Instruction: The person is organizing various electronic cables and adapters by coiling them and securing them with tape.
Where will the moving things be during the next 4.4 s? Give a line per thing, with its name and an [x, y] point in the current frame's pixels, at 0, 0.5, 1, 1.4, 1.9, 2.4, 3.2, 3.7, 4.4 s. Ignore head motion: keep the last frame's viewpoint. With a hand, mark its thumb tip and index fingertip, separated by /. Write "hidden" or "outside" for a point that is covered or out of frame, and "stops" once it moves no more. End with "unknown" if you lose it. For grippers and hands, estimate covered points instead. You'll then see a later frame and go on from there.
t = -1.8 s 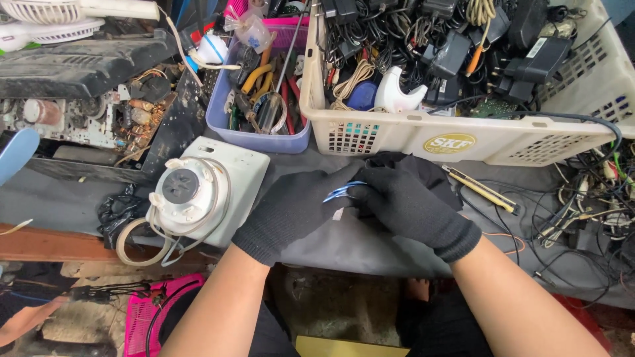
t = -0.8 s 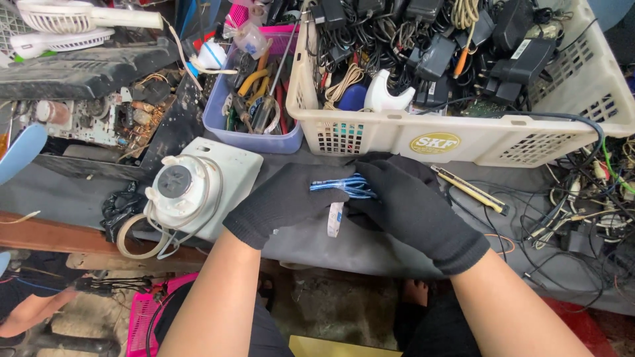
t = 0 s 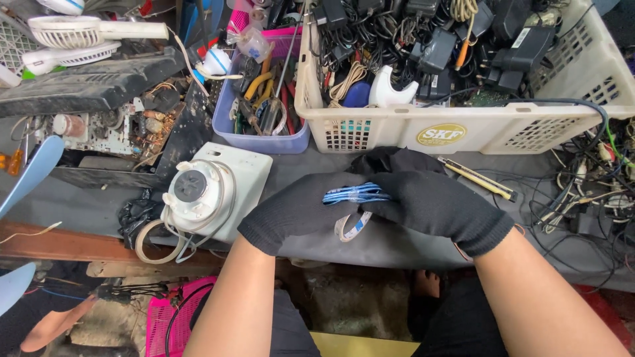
coiled blue USB cable: [354, 193] [355, 192] [362, 195] [364, 193] [357, 193] [359, 190] [464, 162] [473, 175] [474, 168]
tape roll with white and blue core: [352, 225] [350, 223] [351, 226] [355, 227] [353, 227] [358, 218] [462, 195] [470, 203] [482, 214]
left hand: [372, 201]/[371, 177] [363, 199]/[363, 175] [360, 207]/[356, 192] [362, 203]/[358, 191] [362, 202]/[356, 187] [367, 197]/[359, 185] [465, 169]/[458, 152] [453, 171]/[445, 197] [481, 196]/[459, 161]
right hand: [363, 204]/[369, 192] [365, 206]/[370, 192] [361, 208]/[368, 196] [364, 201]/[365, 190] [361, 194]/[358, 182] [376, 189]/[366, 178] [450, 192]/[443, 199] [464, 184]/[453, 183] [461, 170]/[456, 166]

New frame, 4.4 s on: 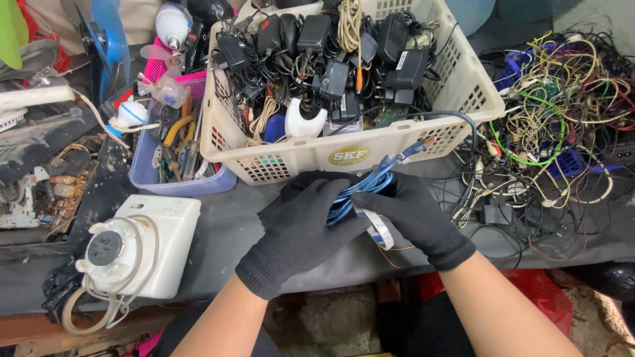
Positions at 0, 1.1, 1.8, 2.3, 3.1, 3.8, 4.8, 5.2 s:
coiled blue USB cable: [363, 188] [397, 115] [390, 104] [391, 101] [392, 102] [390, 112] [384, 117] [381, 111]
tape roll with white and blue core: [377, 229] [387, 147] [385, 152] [390, 148] [388, 148] [382, 163] [371, 171] [370, 158]
left hand: [367, 215]/[352, 183] [369, 126]/[378, 111] [377, 105]/[372, 111] [377, 100]/[373, 109] [377, 101]/[373, 110] [368, 110]/[368, 120] [373, 127]/[368, 115] [373, 115]/[358, 112]
right hand: [350, 193]/[352, 187] [390, 147]/[389, 140] [373, 151]/[371, 149] [378, 152]/[368, 162] [381, 154]/[369, 146] [369, 174]/[373, 158] [371, 159]/[368, 168] [358, 167]/[367, 178]

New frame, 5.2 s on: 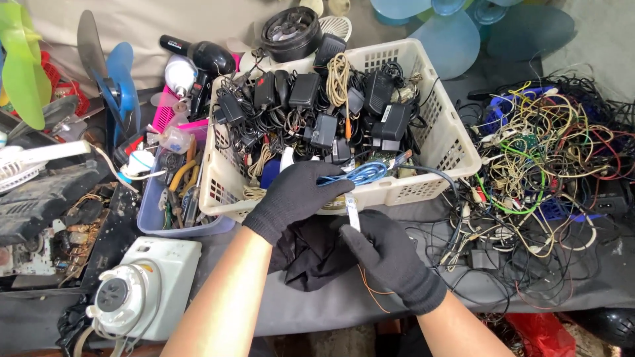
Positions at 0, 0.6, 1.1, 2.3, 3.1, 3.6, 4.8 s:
yellow utility knife: hidden hidden hidden [377, 234] [388, 216] [377, 182] [385, 222]
left hand: [352, 182]/[342, 171] [349, 186]/[340, 173] [349, 183]/[344, 170] [346, 184]/[343, 171] [342, 173]/[342, 173] [344, 172]/[342, 173] [344, 183]/[340, 171]
right hand: [340, 228]/[350, 235] [347, 222]/[361, 246] [341, 215]/[348, 236] [384, 225]/[385, 216] [389, 219]/[385, 214] [380, 193]/[374, 183] [392, 227]/[391, 231]

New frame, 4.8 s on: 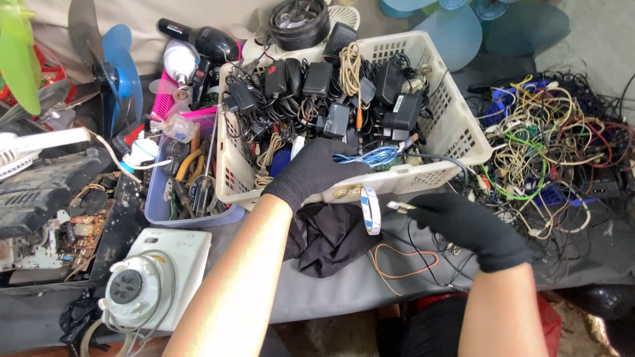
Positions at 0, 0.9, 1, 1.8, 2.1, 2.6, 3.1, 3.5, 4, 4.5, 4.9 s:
coiled blue USB cable: [373, 158] [319, 108] [300, 106] [251, 122] [253, 126] [247, 125] [244, 124] [257, 130] [301, 171] [289, 175] [279, 179]
yellow utility knife: [404, 207] [376, 213] [374, 214] hidden hidden hidden hidden hidden hidden hidden [393, 223]
left hand: [367, 169]/[359, 158] [340, 131]/[337, 121] [329, 125]/[323, 114] [272, 135]/[267, 140] [270, 141]/[272, 147] [265, 139]/[263, 139] [260, 131]/[258, 126] [280, 137]/[270, 140] [303, 181]/[301, 163] [298, 176]/[296, 176] [300, 145]/[301, 143]
right hand: [411, 212]/[408, 217] [380, 214]/[380, 199] [381, 212]/[379, 200] [376, 217]/[373, 206] [372, 224]/[370, 216] [371, 227]/[362, 204] [374, 225]/[367, 205] [368, 213]/[365, 208] [368, 210]/[367, 205] [369, 208]/[368, 204] [382, 200]/[375, 198]

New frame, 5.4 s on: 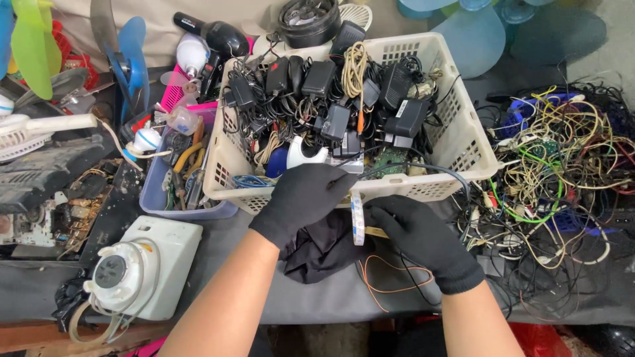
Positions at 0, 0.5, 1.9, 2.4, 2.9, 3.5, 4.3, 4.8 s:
yellow utility knife: [376, 232] [381, 232] [394, 234] stops
bright green cable: [528, 188] [528, 188] [528, 188] [528, 188] [528, 188] [528, 189] outside outside
left hand: [350, 176]/[351, 176] [355, 180]/[351, 173] [339, 171]/[343, 163] [366, 154]/[330, 178] [483, 138]/[473, 136] [525, 166]/[531, 160] outside outside
right hand: [368, 209]/[363, 206] [402, 212]/[393, 208] [547, 213]/[582, 190] [595, 202]/[590, 197] outside [597, 203]/[610, 187] [593, 198]/[602, 181] [593, 199]/[600, 181]

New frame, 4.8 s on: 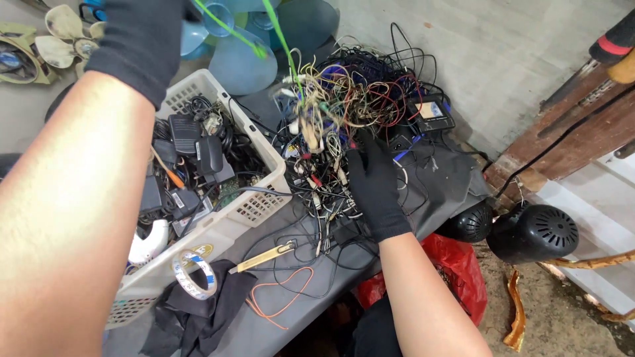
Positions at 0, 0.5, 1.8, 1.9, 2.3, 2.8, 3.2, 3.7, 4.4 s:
bright green cable: [264, 26] [288, 56] [244, 93] [222, 87] [200, 89] [226, 101] [185, 97] [164, 121] outside
left hand: outside/[240, 7] [280, 40]/[252, 77] [255, 98]/[258, 98] [234, 81]/[243, 87] [199, 68]/[221, 70] [248, 89]/[262, 91] [183, 65]/[205, 66] [135, 84]/[166, 86] outside
right hand: [355, 151]/[361, 132] [294, 175]/[303, 142] [297, 157]/[295, 142] [293, 158]/[288, 144] [290, 162]/[284, 147] [280, 171]/[277, 162] [289, 163]/[290, 150] [280, 171]/[279, 165] [262, 194]/[259, 180]

